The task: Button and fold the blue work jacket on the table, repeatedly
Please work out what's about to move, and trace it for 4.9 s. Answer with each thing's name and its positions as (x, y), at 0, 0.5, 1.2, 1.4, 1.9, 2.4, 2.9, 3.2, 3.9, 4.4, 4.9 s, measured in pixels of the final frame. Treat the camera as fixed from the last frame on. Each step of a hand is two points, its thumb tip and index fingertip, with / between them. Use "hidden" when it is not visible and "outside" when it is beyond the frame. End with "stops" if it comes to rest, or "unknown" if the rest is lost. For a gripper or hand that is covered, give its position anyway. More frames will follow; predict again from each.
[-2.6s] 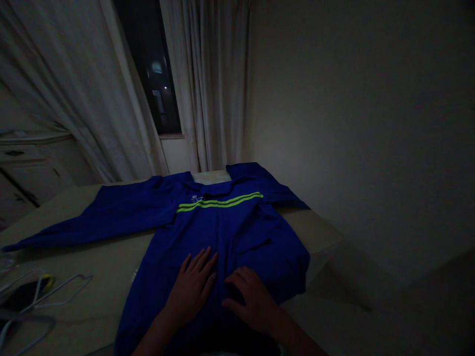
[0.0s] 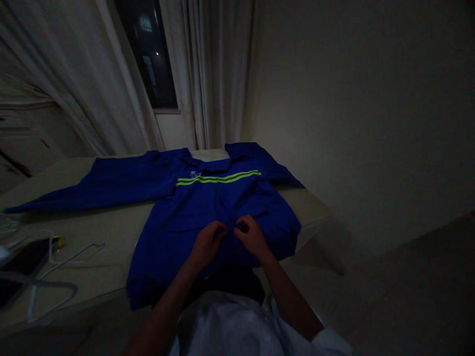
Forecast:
right hand: (235, 229)/(234, 227) (233, 232)/(231, 229) (231, 234)/(229, 231) (230, 235)/(229, 232) (230, 234)/(228, 233) (231, 234)/(230, 231) (231, 234)/(229, 233) stops

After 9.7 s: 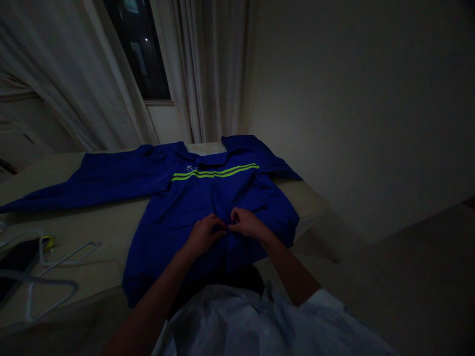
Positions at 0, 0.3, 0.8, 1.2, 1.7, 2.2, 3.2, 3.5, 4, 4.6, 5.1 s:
left hand: (224, 232)/(226, 230) (224, 233)/(226, 232) (222, 233)/(229, 234) (214, 213)/(217, 214) (219, 205)/(219, 205) (219, 206)/(222, 207) (219, 201)/(223, 199) stops
right hand: (230, 229)/(232, 223) (232, 227)/(232, 222) (222, 209)/(220, 206) (226, 203)/(222, 199) (225, 204)/(223, 200) (228, 198)/(228, 193) (224, 201)/(224, 197) stops

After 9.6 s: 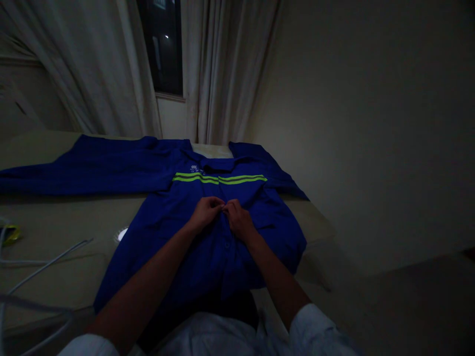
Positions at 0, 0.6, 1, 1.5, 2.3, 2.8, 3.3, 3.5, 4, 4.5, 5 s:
left hand: (225, 206)/(225, 205) (224, 205)/(224, 204) (223, 203)/(223, 204) (221, 205)/(223, 203) (219, 206)/(221, 197) (215, 242)/(222, 227) (216, 244)/(232, 228) (217, 244)/(228, 226) (220, 215)/(220, 219) (220, 195)/(222, 196) (222, 196)/(225, 197)
right hand: (224, 211)/(221, 211) (223, 215)/(223, 211) (223, 215)/(225, 209) (223, 216)/(222, 211) (228, 233)/(228, 220) (218, 280)/(219, 263) (224, 200)/(222, 188) (236, 193)/(231, 190) (227, 197)/(228, 194) stops

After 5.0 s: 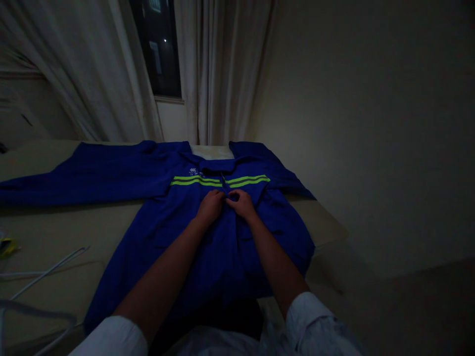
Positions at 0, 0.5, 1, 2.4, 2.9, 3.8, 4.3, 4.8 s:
left hand: (222, 199)/(226, 200) (222, 196)/(226, 196) (221, 195)/(225, 196) (221, 197)/(222, 188) stops

